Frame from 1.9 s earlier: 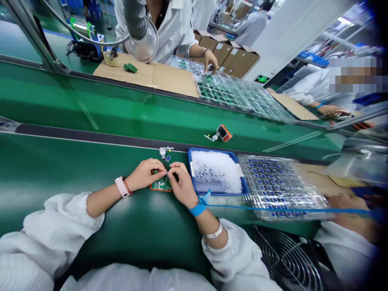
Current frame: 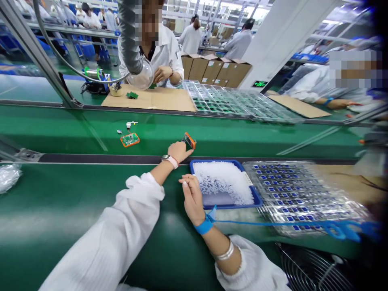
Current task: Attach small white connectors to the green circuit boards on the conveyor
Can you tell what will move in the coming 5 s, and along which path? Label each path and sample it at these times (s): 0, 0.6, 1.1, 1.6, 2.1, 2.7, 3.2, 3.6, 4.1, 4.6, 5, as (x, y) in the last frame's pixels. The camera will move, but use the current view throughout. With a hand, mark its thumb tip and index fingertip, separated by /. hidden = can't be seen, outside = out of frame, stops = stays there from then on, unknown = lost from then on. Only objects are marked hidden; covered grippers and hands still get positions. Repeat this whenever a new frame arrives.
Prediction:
green circuit board in orange case: (190, 141) (181, 139) (176, 174) (168, 189) (162, 198) (165, 198) (168, 195) (166, 196) (161, 198) stops
left hand: (193, 150)/(184, 153) (175, 139)/(175, 143) (164, 172)/(161, 165) (167, 200)/(169, 179) (169, 189)/(169, 191) (168, 188)/(167, 192) (170, 191)/(168, 188) (169, 191)/(170, 187) (168, 189)/(169, 188) (169, 190)/(170, 193) (168, 192)/(167, 189)
right hand: (185, 184)/(179, 183) (231, 185)/(232, 185) (220, 191)/(219, 194) (203, 188)/(201, 191) (172, 189)/(171, 193) (173, 190)/(172, 195) (221, 191)/(221, 196) (218, 192)/(218, 197) (209, 189)/(208, 193) (174, 191)/(173, 195) (174, 191)/(173, 195)

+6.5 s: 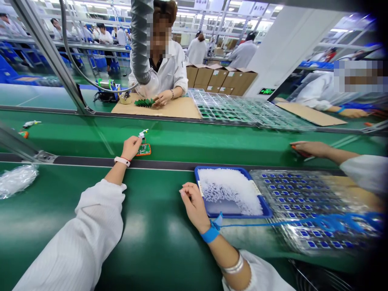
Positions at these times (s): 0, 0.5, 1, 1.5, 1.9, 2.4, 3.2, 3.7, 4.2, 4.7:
left hand: (140, 139)/(140, 145) (145, 141)/(141, 148) (147, 145)/(147, 147) (148, 146)/(147, 148) (149, 148)/(148, 150) stops
right hand: (183, 191)/(180, 194) (180, 193)/(178, 196) (179, 195)/(178, 198) stops

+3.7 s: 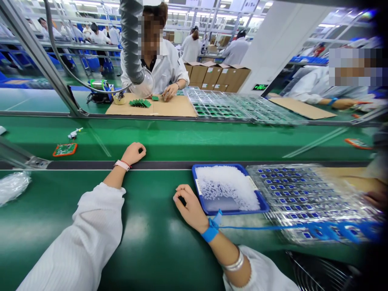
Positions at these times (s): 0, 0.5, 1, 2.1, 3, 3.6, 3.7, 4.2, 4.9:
left hand: (145, 151)/(145, 153) (145, 151)/(145, 153) (146, 150)/(145, 153) (146, 148)/(145, 150) (148, 152)/(157, 145) (143, 149)/(149, 140) stops
right hand: (177, 197)/(175, 201) (176, 197)/(175, 201) (176, 198)/(175, 202) (176, 197)/(175, 201) (176, 198)/(175, 202) (175, 198)/(174, 202) (175, 198)/(174, 202) (175, 200)/(174, 203) (229, 186)/(230, 184)

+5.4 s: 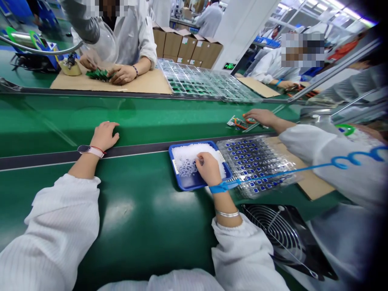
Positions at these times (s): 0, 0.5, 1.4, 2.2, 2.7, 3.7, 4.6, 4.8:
right hand: (198, 160)/(197, 159) (204, 163)/(204, 164) (206, 176)/(201, 176) (206, 177)/(200, 177) (206, 176)/(201, 177) (196, 183)/(205, 175) (194, 176)/(205, 172) (195, 172)/(202, 169)

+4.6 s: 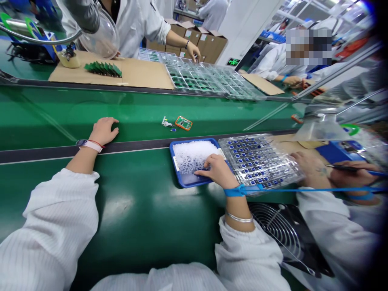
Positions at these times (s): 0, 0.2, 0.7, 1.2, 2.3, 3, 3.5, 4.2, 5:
green circuit board in orange case: (184, 124) (184, 124) (184, 124) (164, 124) (157, 136) (148, 163) (150, 169) (146, 171) (145, 171)
left hand: (118, 129)/(118, 123) (118, 129)/(118, 123) (129, 125)/(131, 121) (166, 130)/(163, 121) (158, 145)/(162, 127) (148, 172)/(147, 155) (149, 178)/(149, 160) (147, 180)/(146, 163) (146, 181)/(146, 164)
right hand: (194, 173)/(206, 169) (195, 169)/(203, 166) (196, 169)/(194, 171) (199, 172)/(194, 172) (202, 173)/(196, 174) (205, 172)/(198, 173) (204, 173)/(198, 175) (201, 173)/(195, 174) (206, 174)/(202, 175)

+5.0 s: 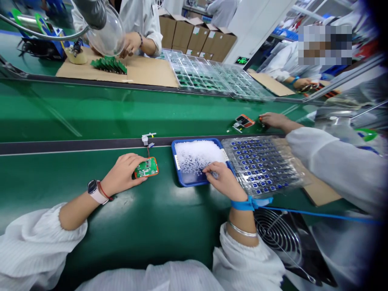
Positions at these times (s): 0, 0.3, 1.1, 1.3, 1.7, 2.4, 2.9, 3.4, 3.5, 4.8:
green circuit board in orange case: (146, 168) (142, 172) (143, 172) (142, 171) (142, 172) (142, 171) (141, 181) stops
left hand: (146, 178)/(148, 161) (143, 181)/(144, 164) (143, 182)/(144, 165) (143, 182)/(143, 165) (143, 182)/(143, 164) (142, 182)/(144, 164) (142, 191)/(145, 171) (143, 173)/(144, 176) (143, 174)/(144, 177) (146, 193)/(147, 173)
right hand: (207, 174)/(203, 175) (203, 173)/(203, 176) (203, 172)/(203, 175) (204, 171)/(204, 175) (204, 172)/(204, 175) (205, 171)/(204, 174) (195, 169)/(195, 173) (147, 173)/(147, 176) (147, 174)/(147, 177) (205, 172)/(205, 176)

